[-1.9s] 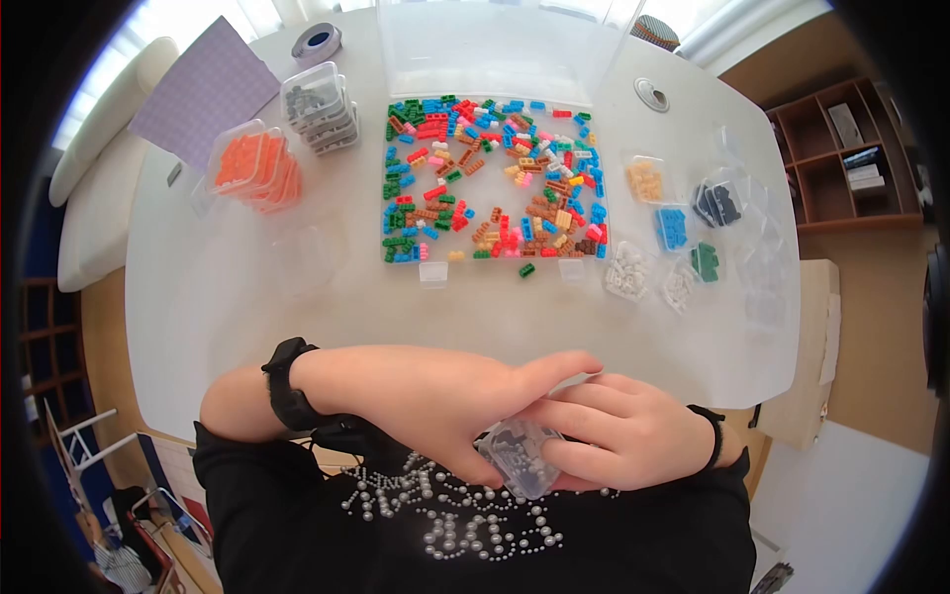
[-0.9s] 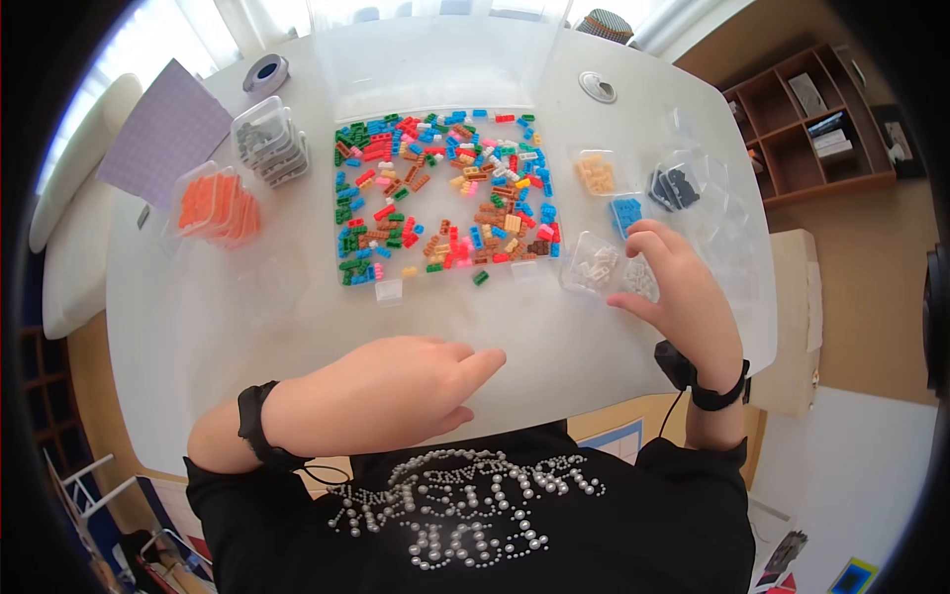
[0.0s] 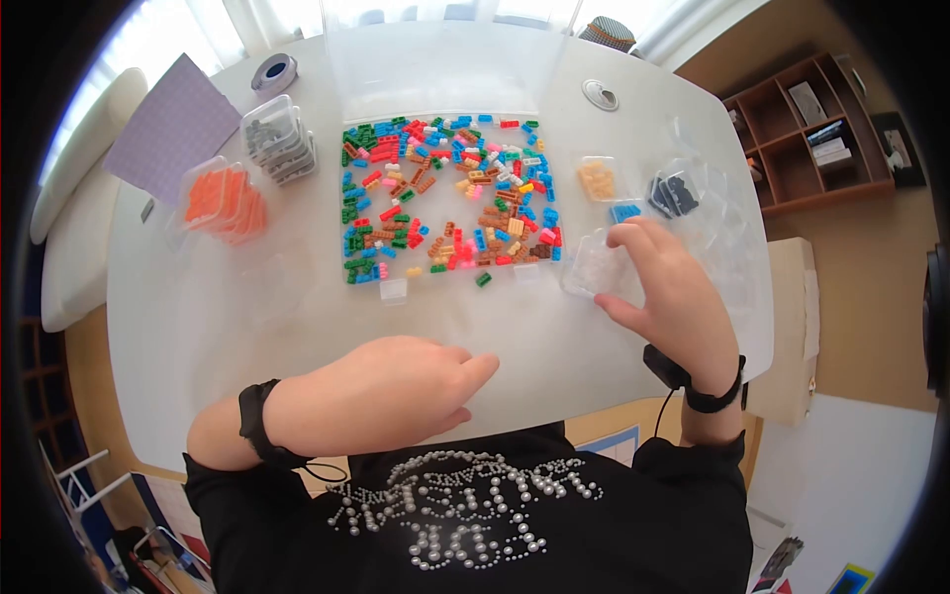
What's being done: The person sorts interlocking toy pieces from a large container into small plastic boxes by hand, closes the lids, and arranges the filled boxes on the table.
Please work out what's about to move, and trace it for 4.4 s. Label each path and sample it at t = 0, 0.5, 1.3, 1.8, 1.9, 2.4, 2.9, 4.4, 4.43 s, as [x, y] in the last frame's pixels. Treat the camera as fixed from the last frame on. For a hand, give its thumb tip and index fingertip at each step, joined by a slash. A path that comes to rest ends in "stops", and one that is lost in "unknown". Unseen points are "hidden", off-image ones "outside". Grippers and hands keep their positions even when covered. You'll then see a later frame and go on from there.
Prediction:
small clear box of white bricks: [591, 269] [591, 269] [591, 269] [591, 269] [591, 269] [625, 245] stops
small clear box of white bricks: [598, 261] [587, 266] [606, 272] [606, 272] [606, 272] [636, 242] stops
small clear box of white bricks: [586, 273] [586, 273] [586, 273] [586, 273] [586, 273] [615, 249] stops
small clear box with hinged lid: [275, 287] [275, 287] [270, 285] [389, 382] [387, 380] [397, 391] [437, 355] [423, 376] [425, 379]
left hand: [456, 418]/[476, 374] [454, 419]/[449, 387] [269, 312]/[254, 264] [399, 408]/[393, 375] [400, 405]/[399, 378] [387, 414]/[410, 377] [439, 381]/[437, 314] [417, 409]/[437, 318] [417, 412]/[440, 322]
right hand: [616, 296]/[621, 243] [591, 302]/[586, 224] [482, 363]/[473, 342] [525, 350]/[522, 315] [546, 344]/[545, 309] [579, 306]/[587, 284] [459, 390]/[465, 349] [460, 412]/[475, 371] [460, 416]/[476, 374]

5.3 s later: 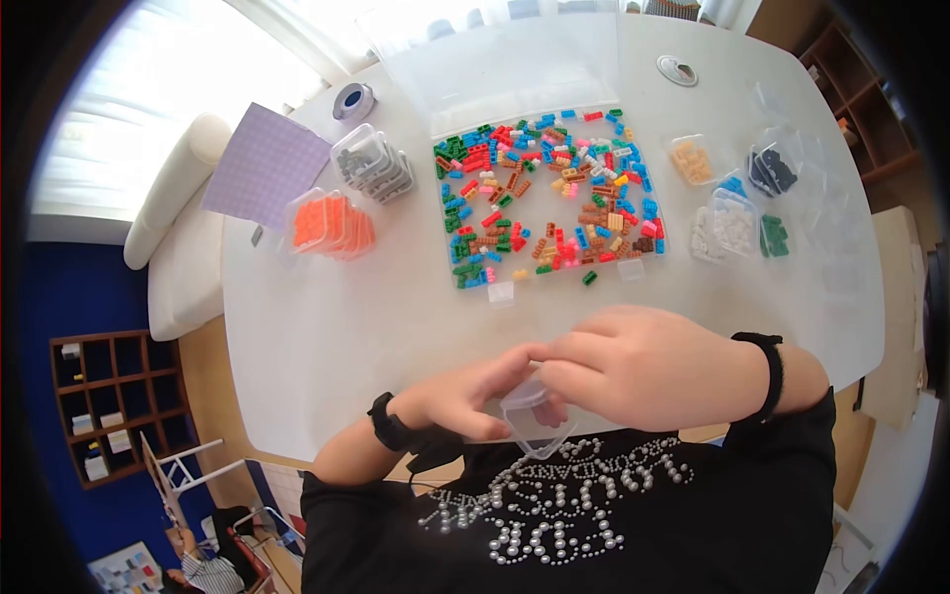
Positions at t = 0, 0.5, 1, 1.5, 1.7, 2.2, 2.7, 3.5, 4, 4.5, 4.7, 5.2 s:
small clear box with hinged lid: [537, 414] [550, 383] [572, 379] stops
few small white toy bricks: hidden hidden hidden hidden hidden hidden hidden hidden hidden hidden [610, 161] [586, 163]
left hand: [512, 435]/[565, 357] [509, 402]/[576, 367] [496, 325]/[500, 289] [478, 253]/[483, 242] [479, 249]/[482, 237] [501, 331]/[491, 327] [546, 397]/[544, 391] [508, 394]/[508, 391] [496, 404]/[497, 403] [502, 418]/[503, 415] stops
right hand: [582, 405]/[585, 385] [588, 332]/[580, 321] [595, 316]/[603, 305] [531, 228]/[514, 213] [527, 230]/[493, 213] [515, 203]/[506, 196] [478, 171]/[486, 165] [549, 212]/[556, 199] [602, 371]/[602, 356] [601, 166]/[601, 160] [601, 160]/[596, 151] [586, 173]/[582, 153]

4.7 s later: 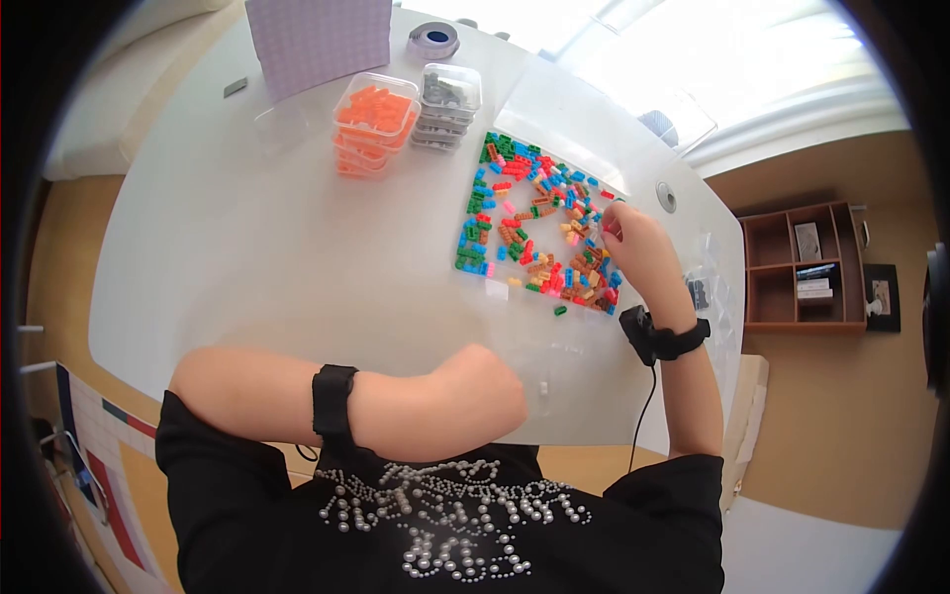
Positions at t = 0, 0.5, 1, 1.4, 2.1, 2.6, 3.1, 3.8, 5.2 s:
small clear box of white bricks: [657, 315] [657, 315] [657, 315] [657, 315] [657, 315] [657, 315] [657, 315] [657, 315] [660, 263]
small clear box of white bricks: [666, 314] [666, 314] [666, 314] [666, 314] [666, 314] [666, 314] [666, 314] [666, 314] [671, 259]
small clear box of white bricks: [644, 317] [644, 317] [644, 317] [644, 317] [644, 317] [644, 317] [644, 317] [644, 317] [651, 264]
few small white toy bricks: [610, 235] [592, 226] [592, 228] [611, 357] [536, 382] stops
handful of white toy bricks: hidden hidden hidden hidden hidden [616, 214] [614, 229] [668, 256] hidden
right hand: [611, 232]/[609, 223] [595, 234]/[599, 218] [595, 232]/[595, 219] [609, 365]/[610, 344] [635, 328]/[632, 313] [622, 228]/[618, 222] [614, 233]/[617, 228] [669, 260]/[673, 252] [640, 291]/[640, 277]

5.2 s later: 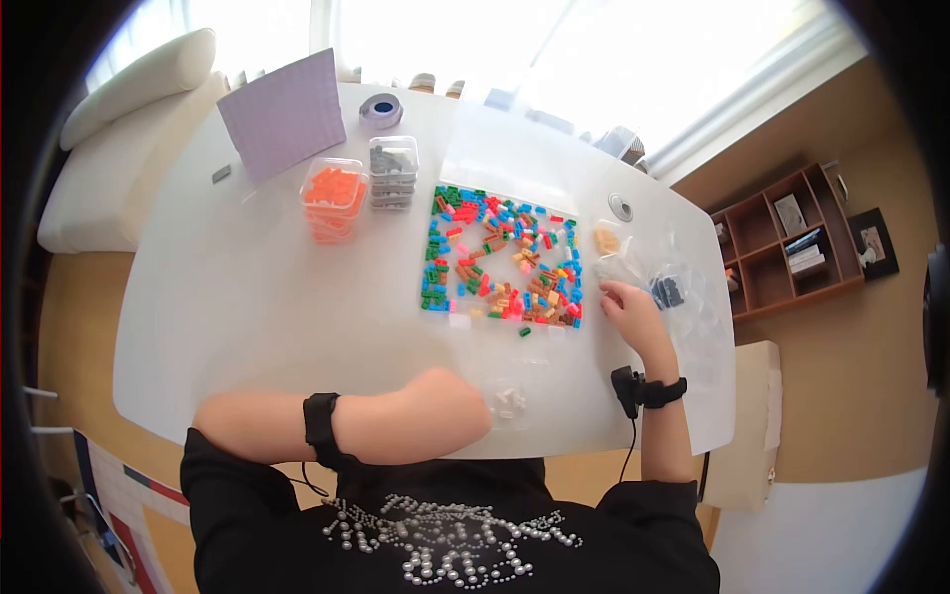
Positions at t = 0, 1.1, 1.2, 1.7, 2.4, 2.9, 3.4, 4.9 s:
left hand: [437, 424]/[437, 422] [503, 242]/[503, 223] [506, 270]/[506, 250] [499, 275]/[505, 253] [501, 249]/[503, 243] [523, 218]/[510, 212] [521, 231]/[534, 227] [466, 270]/[467, 256]
right hand: [602, 299]/[601, 286] [572, 250]/[567, 248] [567, 250]/[561, 249] [568, 250]/[556, 244] [557, 242]/[552, 236] [563, 225]/[564, 226] [563, 238]/[557, 235] [557, 244]/[559, 241]

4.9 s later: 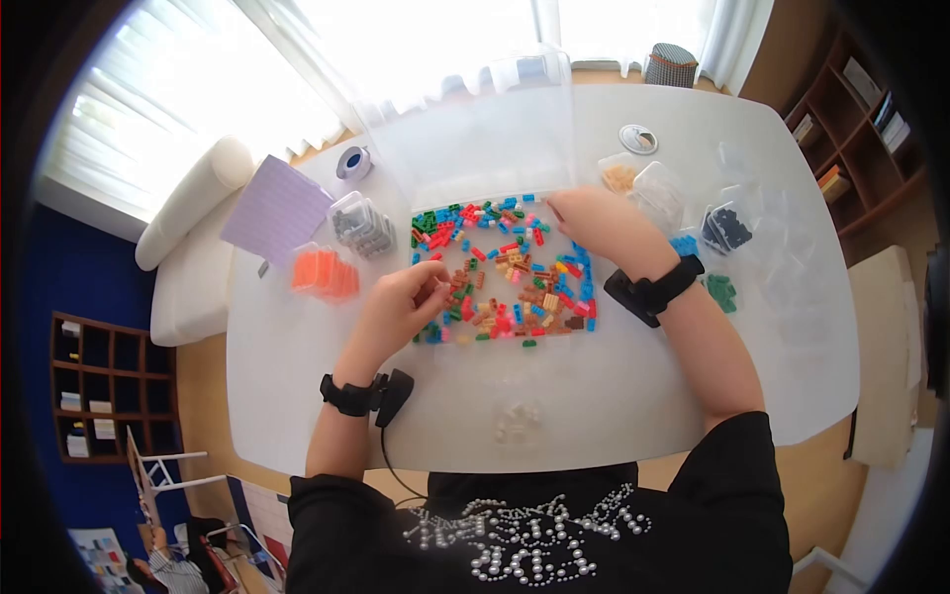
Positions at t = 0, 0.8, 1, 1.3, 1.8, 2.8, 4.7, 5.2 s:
left hand: [444, 292]/[444, 277] [462, 315]/[454, 303] [463, 314]/[454, 303] [463, 314]/[455, 302] [461, 314]/[455, 299] [463, 312]/[457, 297] [462, 311]/[457, 299] [479, 272]/[468, 265]
right hand: [560, 219]/[563, 214] [552, 229]/[551, 219] [551, 225]/[550, 216] [546, 224]/[554, 214] [554, 222]/[557, 218] [530, 230]/[529, 224] [547, 225]/[535, 221] [554, 255]/[529, 241]

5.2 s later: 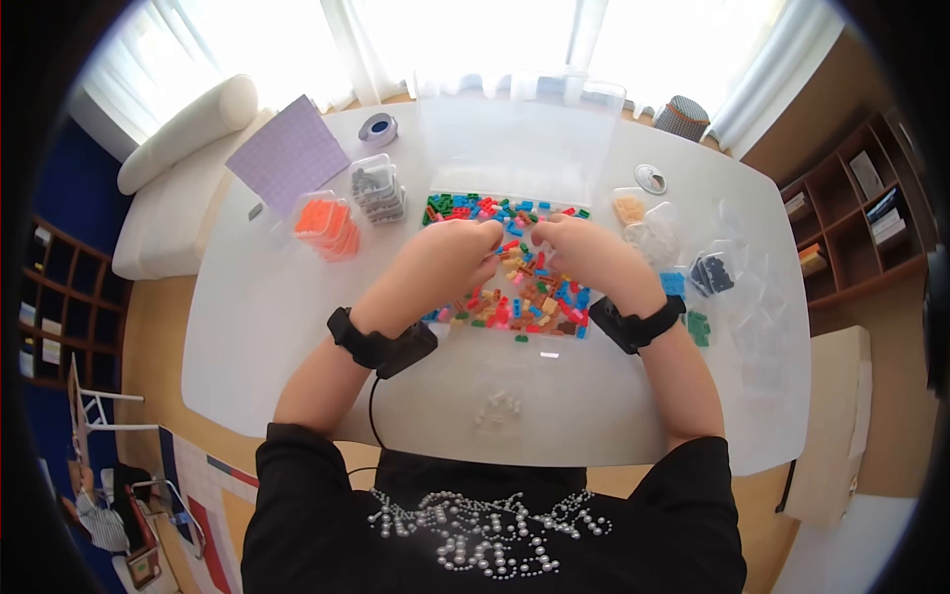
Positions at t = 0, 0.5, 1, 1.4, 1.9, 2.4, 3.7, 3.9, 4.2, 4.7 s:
handful of white toy bricks: [537, 242] [536, 253] [563, 262] [532, 332] [492, 415] stops
left hand: [494, 259]/[484, 250] [496, 337]/[488, 324] [476, 430]/[484, 423] [430, 385]/[439, 378] [445, 378]/[432, 366] [442, 383]/[430, 371] [441, 384]/[430, 372] [441, 384]/[430, 372] [442, 379]/[441, 367] [443, 382]/[434, 363]
right hand: [558, 262]/[538, 244] [551, 261]/[546, 250] [565, 264]/[561, 246] [500, 438]/[489, 423] [549, 385]/[542, 376] [587, 274]/[587, 271] [584, 276]/[584, 264] [582, 267]/[578, 262] [580, 270]/[578, 270] [560, 382]/[560, 364]

